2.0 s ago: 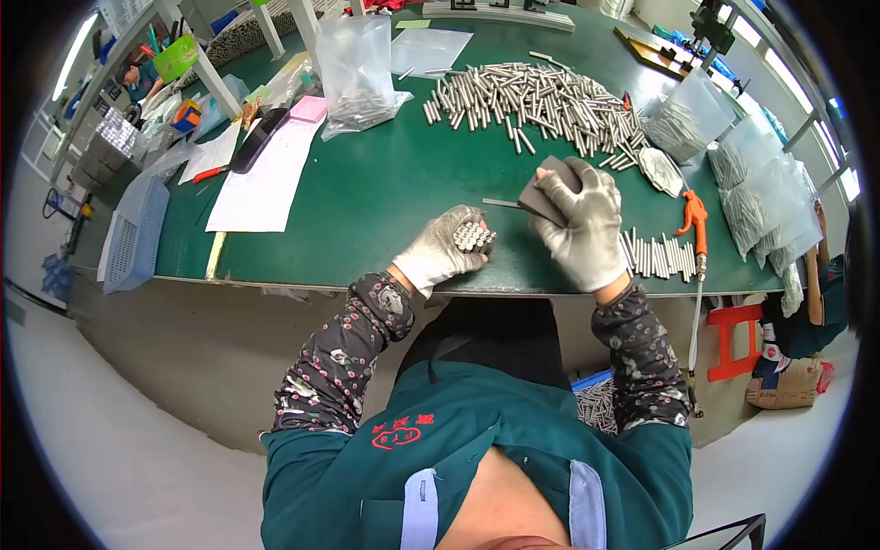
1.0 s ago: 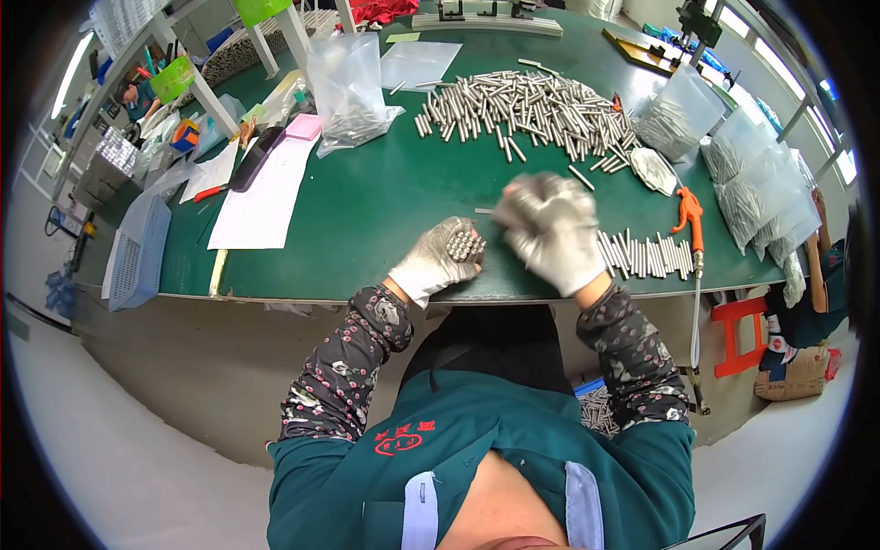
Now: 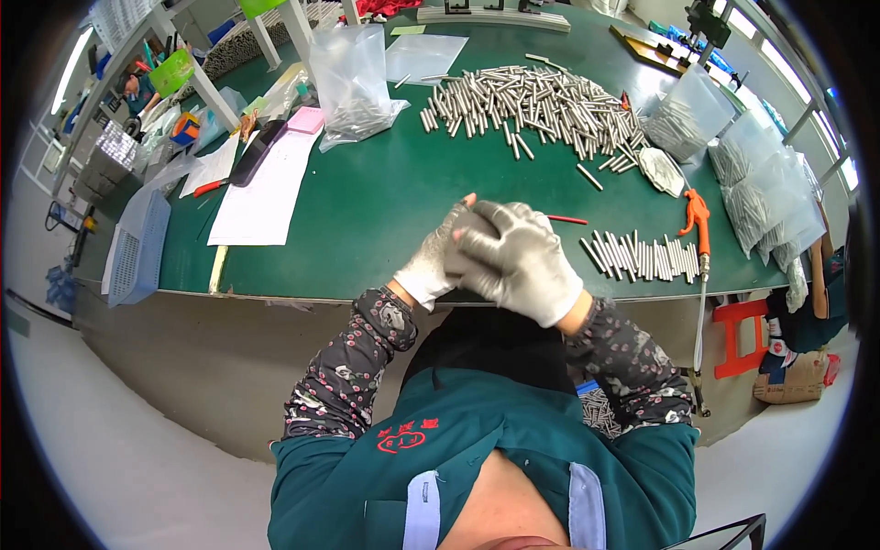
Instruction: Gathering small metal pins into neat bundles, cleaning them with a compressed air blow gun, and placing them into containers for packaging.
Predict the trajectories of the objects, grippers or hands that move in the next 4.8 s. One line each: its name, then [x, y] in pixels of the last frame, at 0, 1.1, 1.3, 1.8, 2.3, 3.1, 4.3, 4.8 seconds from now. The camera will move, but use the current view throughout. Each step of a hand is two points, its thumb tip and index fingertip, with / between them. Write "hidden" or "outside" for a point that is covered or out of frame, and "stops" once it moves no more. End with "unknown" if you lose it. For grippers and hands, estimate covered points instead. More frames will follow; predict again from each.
dark gray square block: [474, 245] [500, 206] [491, 216] [481, 221] [518, 200] [537, 214] [526, 216] [525, 190]
right hand: [481, 245]/[490, 222] [479, 236]/[487, 220] [495, 213]/[506, 206] [477, 233]/[485, 218] [502, 217]/[506, 206] [479, 253]/[478, 234] [526, 238]/[532, 192] [510, 217]/[513, 198]

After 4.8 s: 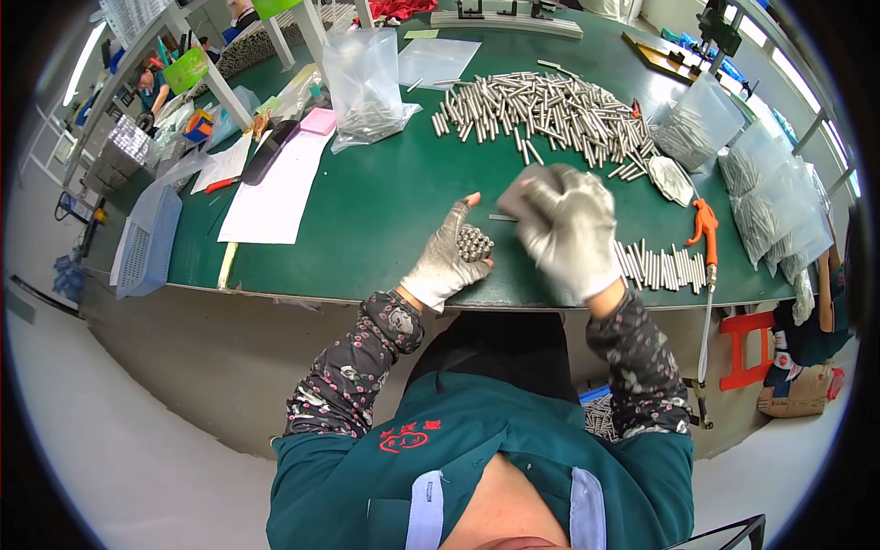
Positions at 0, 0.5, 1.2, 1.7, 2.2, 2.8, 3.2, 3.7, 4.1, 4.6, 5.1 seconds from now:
bundle of metal pins: [473, 243] [471, 247] [469, 248] [463, 249] [466, 258] [491, 278] [497, 287] [495, 285] stops
dark gray square block: [531, 197] [541, 193] [543, 211] stops
orange air blow gun: [705, 224] [705, 224] [705, 224] [705, 222] [730, 262] [610, 393] [620, 348] [613, 346] [613, 342] [616, 333] [616, 350]
left hand: [495, 273]/[475, 200] [495, 270]/[476, 197] [485, 274]/[472, 200] [489, 276]/[468, 199] [484, 277]/[483, 213] [494, 287]/[515, 243] [499, 292]/[508, 273] [498, 290]/[501, 272] [498, 291]/[505, 272] [498, 287]/[501, 270] [495, 286]/[496, 271]
right hand: [514, 224]/[518, 204] [522, 214]/[530, 200] [579, 222]/[589, 191] [705, 245]/[711, 251] [725, 301]/[713, 262] [597, 426]/[596, 401] [614, 377]/[628, 356] [609, 372]/[625, 359] [609, 363]/[624, 354] [611, 359]/[620, 353] [608, 373]/[622, 364]

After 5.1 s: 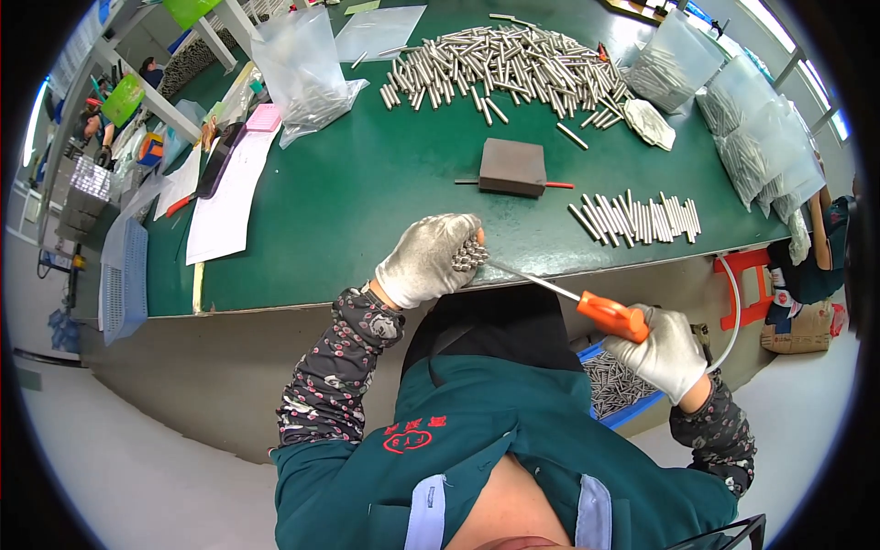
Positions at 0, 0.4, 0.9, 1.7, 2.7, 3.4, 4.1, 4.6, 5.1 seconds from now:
bundle of metal pins: [469, 256] [468, 255] [467, 255] [462, 256] [465, 234] [460, 221] [465, 221] [466, 225] [473, 228]
orange air blow gun: [613, 316] [604, 305] [614, 310] [622, 289] [693, 179] stops
left hand: [474, 261]/[472, 245] [474, 262]/[472, 246] [472, 262]/[469, 246] [468, 265]/[468, 242] [489, 261]/[478, 219] [489, 260]/[461, 165] [486, 251]/[473, 169] [484, 250]/[479, 178] [489, 246]/[485, 182]
right hand: [608, 341]/[622, 328] [596, 337]/[610, 321] [605, 338]/[620, 324] [614, 321]/[616, 301] [574, 209]/[569, 191] [475, 237]/[474, 212] [515, 180]/[518, 130] [513, 191]/[509, 177] [498, 232]/[493, 223]

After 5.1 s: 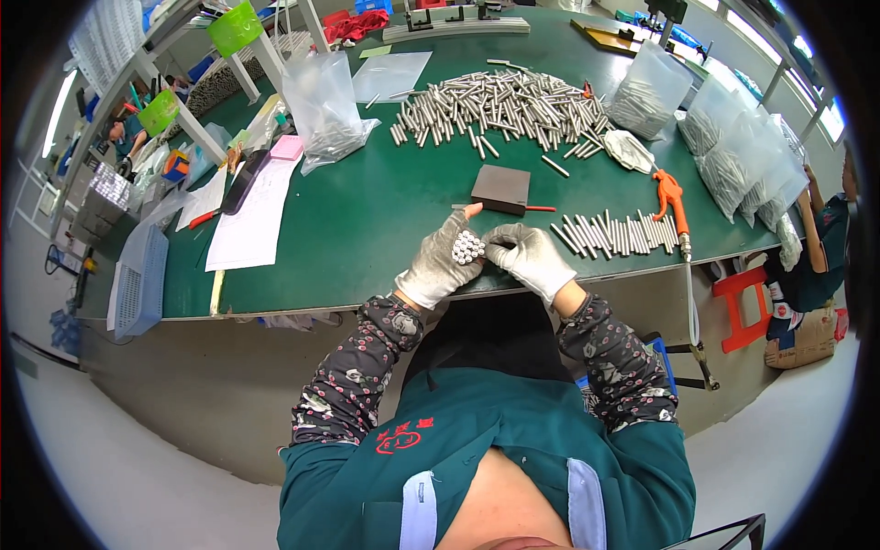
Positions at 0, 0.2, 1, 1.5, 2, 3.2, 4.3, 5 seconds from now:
left hand: [482, 263]/[478, 207] [483, 261]/[477, 208] [480, 260]/[474, 209] [484, 257]/[475, 209] [486, 256]/[473, 210] [475, 259]/[465, 235] stops
right hand: [489, 250]/[485, 244] [489, 249]/[485, 244] [489, 242]/[486, 236] [482, 241]/[478, 233] [485, 232]/[484, 228] [484, 246]/[477, 242] [475, 247]/[472, 242] [480, 242]/[479, 240]

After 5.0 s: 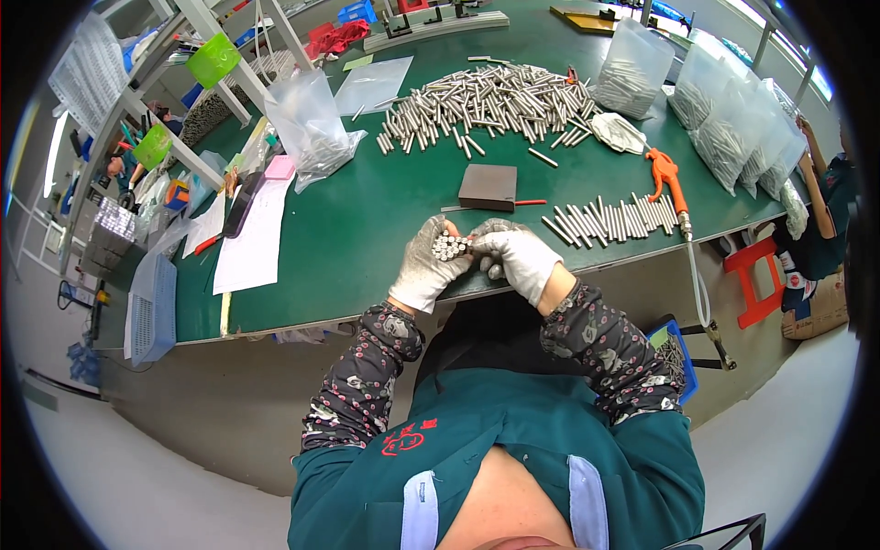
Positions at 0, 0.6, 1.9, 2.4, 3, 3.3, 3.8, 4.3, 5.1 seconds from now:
dark gray square block: [488, 187] [488, 187] [489, 186] [498, 181] [495, 207] stops
left hand: [471, 258]/[454, 238] [467, 259]/[453, 236] [471, 263]/[458, 222] [471, 264]/[443, 198] [472, 281]/[430, 203] [471, 287]/[446, 225] [475, 274]/[447, 225] [476, 277]/[452, 226] [471, 280]/[457, 233]
right hand: [473, 243]/[472, 241] [471, 242]/[468, 243] [493, 208]/[489, 165] [498, 220]/[495, 176] [454, 267]/[443, 234] [457, 266]/[446, 232] [456, 261]/[446, 230] [456, 261]/[450, 232] [488, 233]/[497, 180]

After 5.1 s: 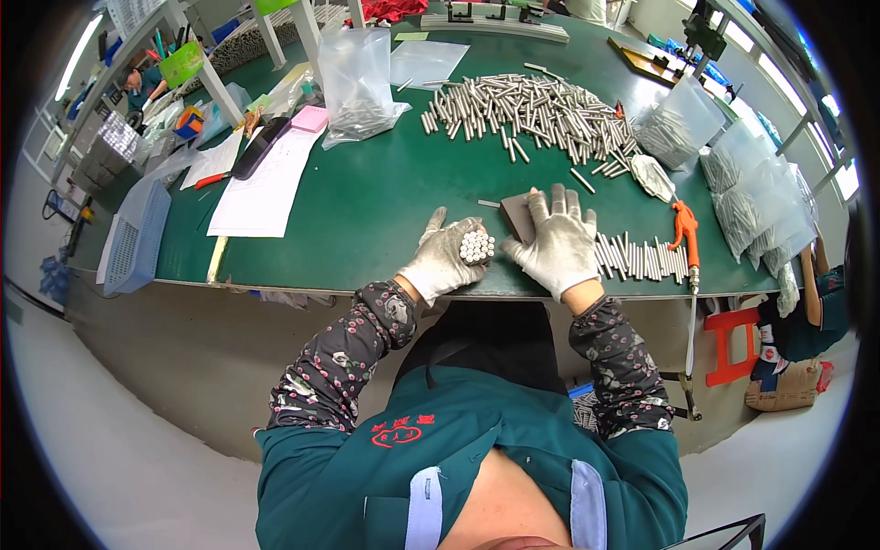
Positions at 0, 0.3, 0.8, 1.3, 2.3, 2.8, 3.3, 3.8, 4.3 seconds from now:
dark gray square block: [528, 217] [513, 216] [520, 201] [509, 202] [545, 195] [535, 196] [549, 202] [543, 194] [528, 220]
right hand: [516, 240]/[538, 191] [510, 254]/[505, 211] [515, 242]/[505, 207] [506, 240]/[496, 213] [534, 228]/[527, 196] [524, 236]/[514, 206] [539, 228]/[536, 197] [538, 220]/[535, 188] [528, 245]/[525, 209]

